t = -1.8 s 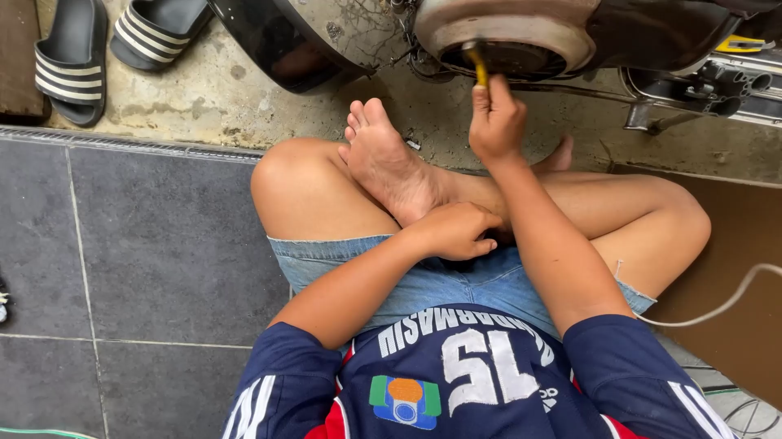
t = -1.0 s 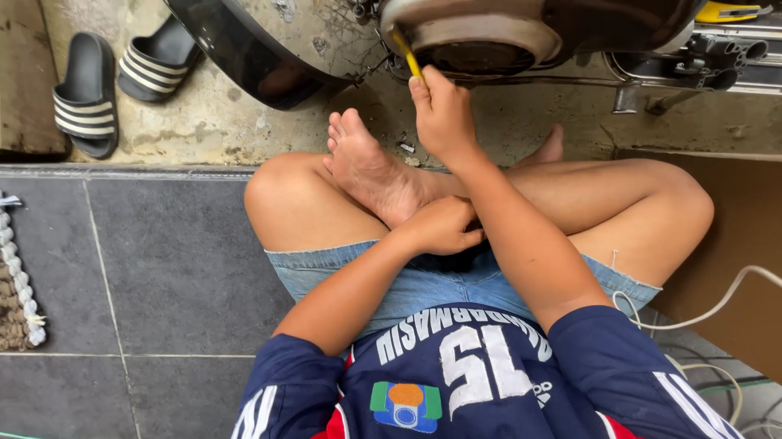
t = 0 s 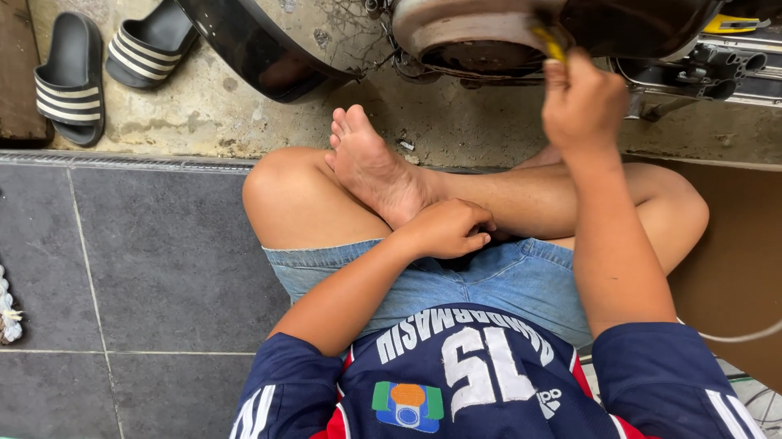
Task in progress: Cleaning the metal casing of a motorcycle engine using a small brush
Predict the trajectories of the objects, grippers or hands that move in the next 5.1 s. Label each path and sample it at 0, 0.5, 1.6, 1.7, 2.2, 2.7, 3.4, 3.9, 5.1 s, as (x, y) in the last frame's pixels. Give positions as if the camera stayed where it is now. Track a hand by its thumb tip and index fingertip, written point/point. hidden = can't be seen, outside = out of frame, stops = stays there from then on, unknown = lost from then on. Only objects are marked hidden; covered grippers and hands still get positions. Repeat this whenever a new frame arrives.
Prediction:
small yellow-handled brush: (556, 51) (501, 44) (508, 45) (557, 53) (546, 57) (550, 32) (528, 41) (516, 35) (560, 24)
right hand: (551, 55)/(562, 81) (496, 51)/(519, 71) (501, 52)/(515, 80) (552, 60)/(557, 38) (540, 64)/(529, 92) (544, 56)/(533, 56) (524, 65)/(510, 67) (514, 53)/(499, 61) (557, 44)/(539, 57)

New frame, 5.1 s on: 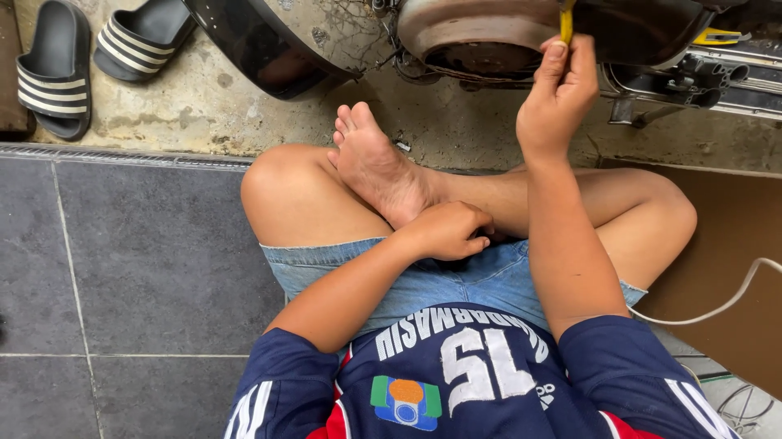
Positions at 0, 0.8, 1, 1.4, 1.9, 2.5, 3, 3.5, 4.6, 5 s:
small yellow-handled brush: (566, 27) (582, 26) (544, 20) (561, 15) (542, 14) (573, 15) (529, 16) hidden (416, 44) (398, 46)
right hand: (563, 46)/(544, 58) (579, 42)/(566, 63) (545, 33)/(538, 54) (555, 24)/(545, 44) (534, 22)/(533, 45) (562, 27)/(557, 40) (515, 20)/(537, 20) unknown

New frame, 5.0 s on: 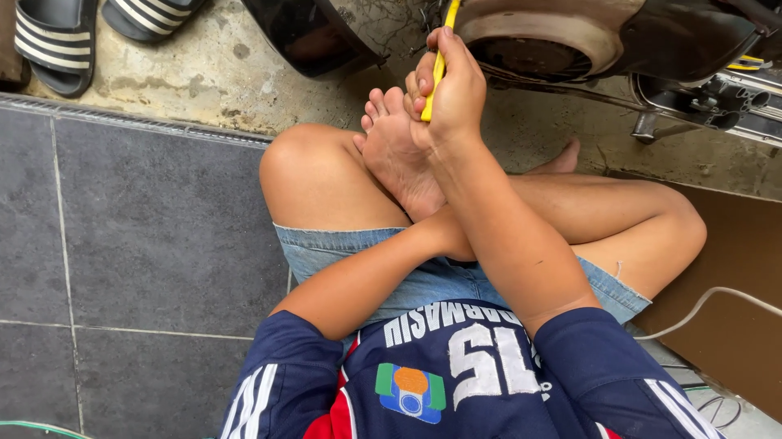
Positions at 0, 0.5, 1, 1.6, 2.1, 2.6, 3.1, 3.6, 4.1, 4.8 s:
small yellow-handled brush: (445, 37) (437, 45) (460, 37) (541, 95) (534, 144) (427, 76) outside (430, 5) (387, 16) (393, 17)
left hand: (495, 246)/(496, 236) (488, 246)/(489, 238) (500, 245)/(501, 238) (487, 202)/(481, 203) (503, 185)/(503, 157) (423, 85)/(429, 79) (398, 5)/(389, 41) (418, 15)/(404, 45) (381, 17)/(392, 45) (387, 24)/(400, 53)
right hand: (445, 31)/(429, 46) (454, 7)/(429, 29) (477, 5)/(453, 23) (538, 106)/(532, 98) (523, 145)/(528, 138) (482, 164)/(482, 148) (474, 157)/(475, 144) stops

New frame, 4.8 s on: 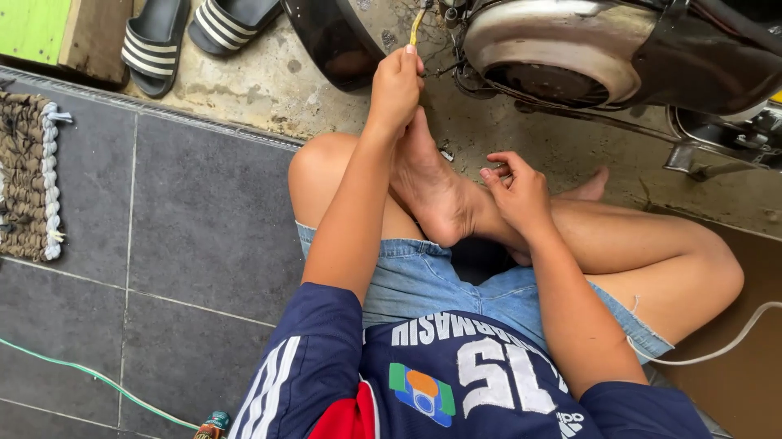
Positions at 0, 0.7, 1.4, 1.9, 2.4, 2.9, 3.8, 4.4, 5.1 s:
small yellow-handled brush: (413, 39) (405, 48) (408, 33) (407, 32) (409, 42) (429, 34) (443, 39) (441, 41) (447, 33)
left hand: (408, 44)/(419, 71) (401, 55)/(410, 81) (401, 46)/(409, 72) (401, 43)/(408, 70) (406, 51)/(415, 77) (421, 43)/(426, 58) (436, 49)/(425, 82) (433, 58)/(440, 67) (438, 55)/(439, 61)
right hand: (485, 172)/(488, 161) (467, 173)/(467, 159) (467, 172)/(468, 155) (468, 171)/(469, 154) (469, 170)/(470, 154) (470, 168)/(471, 153) (469, 167)/(471, 152) (466, 168)/(469, 147) (461, 168)/(464, 150)

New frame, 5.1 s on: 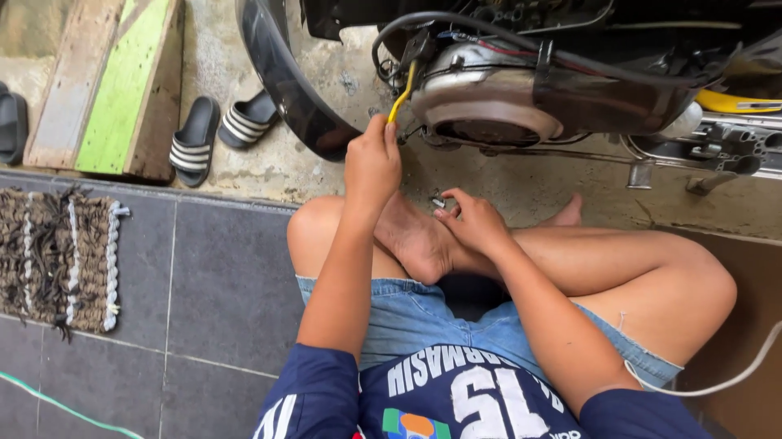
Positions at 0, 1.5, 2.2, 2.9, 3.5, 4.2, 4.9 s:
small yellow-handled brush: (395, 110) (396, 115) (393, 118) (402, 114) (396, 125) (407, 125) (444, 128)
left hand: (389, 127)/(394, 131) (394, 128)/(398, 134) (391, 130)/(396, 139) (398, 125)/(412, 133) (397, 138)/(407, 142) (414, 140)/(420, 141) (437, 146)/(442, 149)

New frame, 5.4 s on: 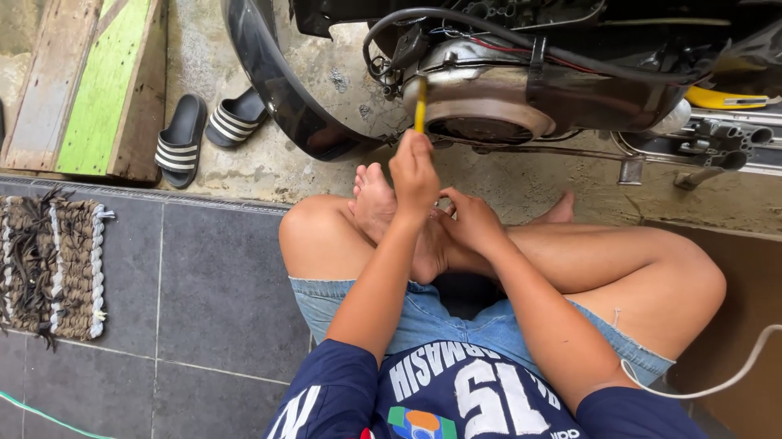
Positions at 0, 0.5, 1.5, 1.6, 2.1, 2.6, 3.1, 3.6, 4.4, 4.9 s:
small yellow-handled brush: (419, 122) (465, 124) (423, 107) (449, 117) (418, 110) (461, 116) (430, 107) (465, 129) (478, 130) (457, 122)
left hand: (420, 136)/(434, 152) (445, 133)/(454, 153) (427, 125)/(432, 146) (442, 131)/(445, 149) (428, 128)/(435, 148) (452, 135)/(450, 155) (438, 128)/(447, 145) (465, 143)/(465, 159) (471, 143)/(471, 158) (458, 136)/(465, 152)
right hand: (437, 213)/(442, 196) (441, 215)/(445, 214) (606, 221)/(614, 233) (588, 219)/(594, 227) (577, 222)/(576, 231) (577, 216)/(574, 201) (579, 217)/(578, 192) (579, 214)/(582, 186) stops

